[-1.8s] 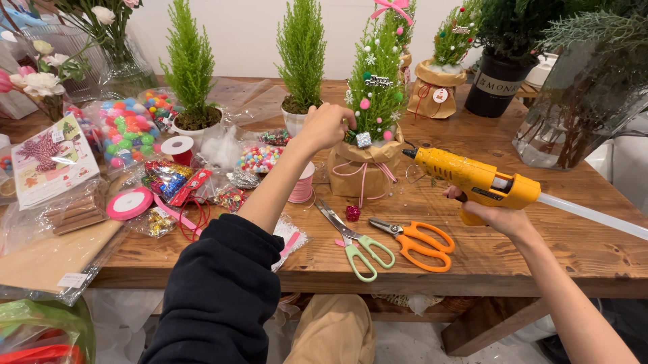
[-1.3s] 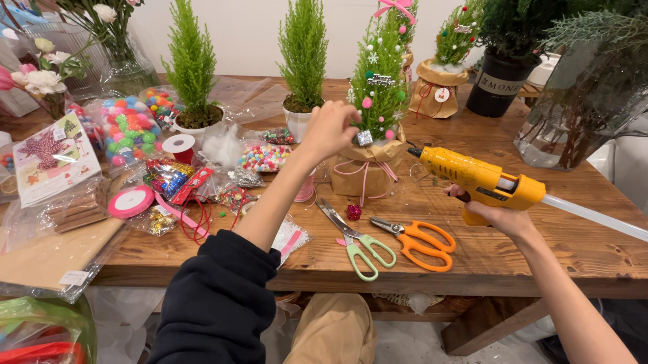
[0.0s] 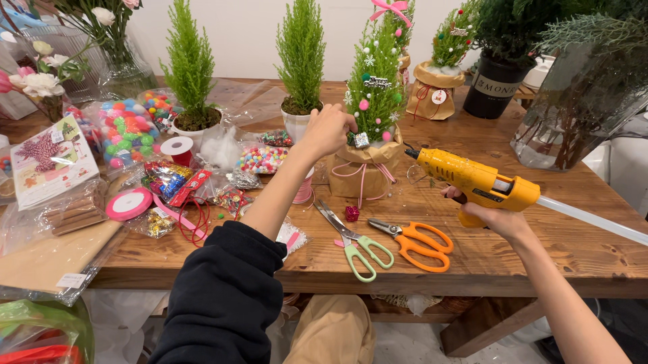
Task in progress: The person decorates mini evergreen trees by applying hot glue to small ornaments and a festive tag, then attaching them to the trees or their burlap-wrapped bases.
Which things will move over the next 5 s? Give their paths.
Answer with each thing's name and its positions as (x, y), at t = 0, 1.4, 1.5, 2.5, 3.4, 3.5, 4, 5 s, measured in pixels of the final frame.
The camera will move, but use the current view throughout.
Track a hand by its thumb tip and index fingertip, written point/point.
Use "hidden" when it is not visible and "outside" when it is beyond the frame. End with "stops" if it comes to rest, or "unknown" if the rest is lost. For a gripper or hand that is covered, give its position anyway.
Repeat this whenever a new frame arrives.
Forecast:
yellow hot glue gun: (480, 183) (479, 185) (480, 185) (477, 184) (477, 185) (477, 183) (470, 183) (450, 179)
left hand: (342, 127)/(355, 135) (349, 127)/(349, 126) (350, 128)/(350, 124) (352, 126)/(348, 125) (356, 133)/(353, 126) (363, 146)/(360, 132) (361, 148)/(358, 135) (372, 143)/(368, 135)
right hand: (460, 205)/(451, 194) (462, 206)/(451, 194) (462, 205)/(451, 194) (459, 204)/(448, 192) (459, 205)/(450, 194) (458, 205)/(449, 193) (441, 208)/(440, 197) (436, 201)/(429, 193)

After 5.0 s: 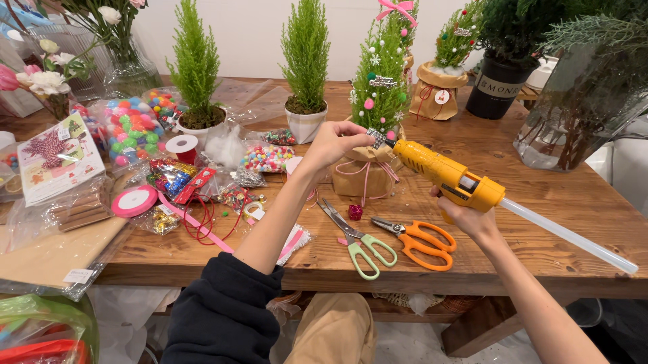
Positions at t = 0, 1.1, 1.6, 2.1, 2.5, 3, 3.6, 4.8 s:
yellow hot glue gun: (454, 180) (465, 184) (476, 185) (489, 185) (498, 183) (498, 184) (497, 187) (496, 190)
silver mini gift box ornament: (376, 139) (369, 125) (360, 124) (362, 121) (362, 126) (363, 129) (364, 127) (362, 143)
left hand: (376, 143)/(371, 136) (370, 126)/(366, 121) (353, 127)/(359, 117) (359, 133)/(360, 109) (357, 139)/(364, 119) (364, 139)/(366, 122) (357, 137)/(359, 121) (363, 141)/(363, 139)
right hand: (439, 201)/(432, 194) (437, 207)/(430, 197) (447, 207)/(446, 197) (456, 206)/(456, 196) (462, 202)/(464, 193) (466, 207)/(470, 196) (465, 207)/(468, 196) (464, 212)/(467, 200)

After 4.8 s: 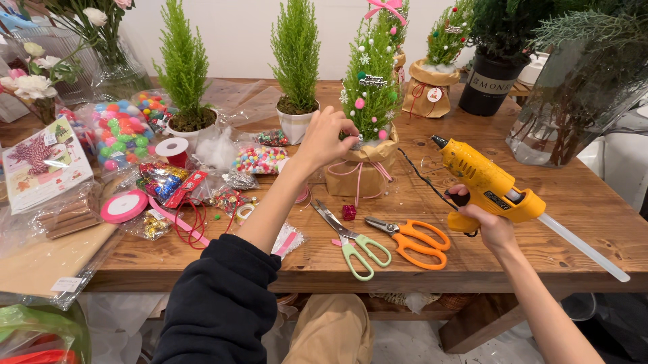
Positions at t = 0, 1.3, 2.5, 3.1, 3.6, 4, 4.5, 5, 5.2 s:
yellow hot glue gun: (489, 187) (488, 187) (482, 189) (480, 189) (494, 177) (477, 177) stops
left hand: (356, 140)/(355, 138) (351, 135)/(353, 137) (357, 131)/(353, 132) (357, 124)/(359, 124) (351, 123)/(356, 127) (353, 124)/(356, 128) (353, 126)/(355, 124) (355, 132)/(355, 130) (357, 135)/(357, 134)
right hand: (458, 209)/(461, 197) (455, 210)/(458, 198) (450, 213)/(450, 201) (449, 212)/(451, 200) (488, 197)/(493, 186) (479, 186)/(496, 190) (361, 131)/(361, 126) (362, 137)/(359, 129) (363, 140)/(360, 134)

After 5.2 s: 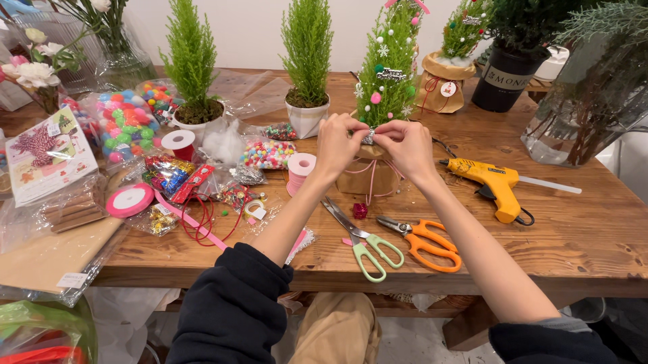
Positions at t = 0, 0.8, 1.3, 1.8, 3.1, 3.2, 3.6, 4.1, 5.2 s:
magenta mini gift box ornament: (359, 210) (359, 210) (359, 210) (359, 210) (359, 210) (359, 210) (359, 210) (359, 210) (328, 173)
left hand: (368, 132)/(369, 131) (371, 136)/(374, 133) (358, 128)/(365, 124) (360, 131)/(367, 132) (318, 113)/(338, 108) (334, 117)/(355, 117) (367, 132)/(368, 130) (360, 118)/(361, 118) (329, 187)/(329, 160)
right hand: (376, 138)/(372, 131) (380, 142)/(373, 134) (383, 138)/(374, 133) (395, 125)/(381, 122) (391, 113)/(374, 121) (385, 121)/(374, 127) (385, 129)/(377, 129) (416, 134)/(408, 133) (389, 205)/(382, 198)

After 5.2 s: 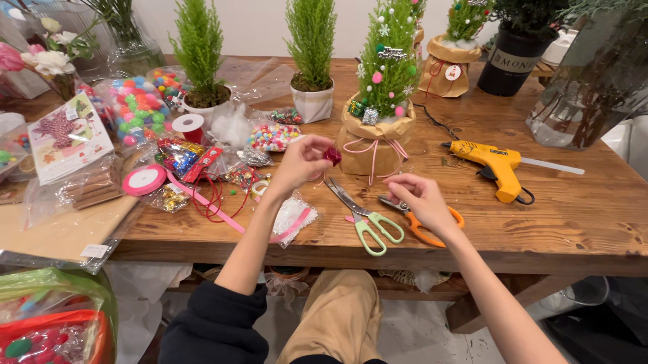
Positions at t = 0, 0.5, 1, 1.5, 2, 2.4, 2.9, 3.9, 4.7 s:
yellow hot glue gun: (494, 161) (494, 161) (494, 161) (494, 161) (494, 161) (494, 161) (494, 160) (571, 127) (523, 138)
magenta mini gift box ornament: (332, 156) (368, 152) (373, 153) (372, 136) (362, 119) (361, 117) (360, 116) (360, 118) (369, 108)
left hand: (332, 169)/(333, 143) (372, 166)/(370, 139) (377, 164)/(371, 148) (372, 148)/(375, 133) (364, 132)/(357, 118) (360, 126)/(354, 116) (360, 125)/(353, 117) (359, 127)/(354, 120) (367, 113)/(367, 121)
right hand: (392, 187)/(384, 180) (373, 161)/(373, 140) (370, 169)/(380, 133) (372, 162)/(391, 114) (454, 170)/(475, 136) (501, 173)/(516, 159) (491, 184)/(517, 173) (558, 149)/(546, 146) (482, 167)/(482, 154)

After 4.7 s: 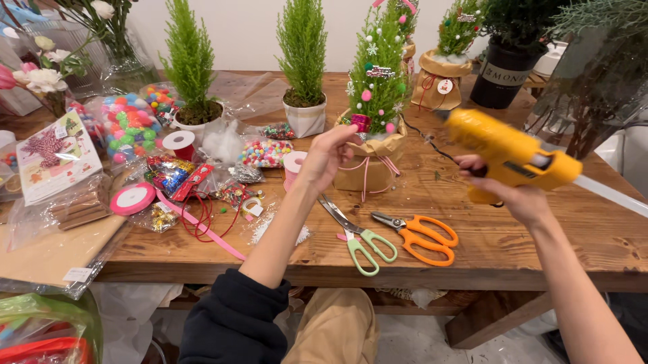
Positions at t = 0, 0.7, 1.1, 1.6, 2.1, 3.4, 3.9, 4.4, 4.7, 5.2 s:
yellow hot glue gun: (509, 154) (478, 166) (473, 169) (507, 165) (512, 171) (507, 174) (507, 173) (499, 175) stops
magenta mini gift box ornament: (359, 123) (388, 133) (387, 131) (343, 124) (349, 133) (348, 131) (351, 128) (353, 129) stops
left hand: (357, 128)/(357, 135) (379, 135)/(383, 140) (377, 135)/(383, 138) (343, 135)/(338, 120) (353, 142)/(341, 138) (351, 138)/(338, 136) (352, 136)/(342, 129) (357, 137)/(343, 135) (358, 144)/(345, 136) (353, 134)/(351, 127)
right hand: (473, 180)/(472, 168) (446, 186)/(450, 187) (443, 191)/(448, 188) (486, 179)/(491, 164) (499, 174)/(507, 174) (495, 179)/(500, 179) (494, 179)/(500, 181) (487, 182)/(495, 181) stops

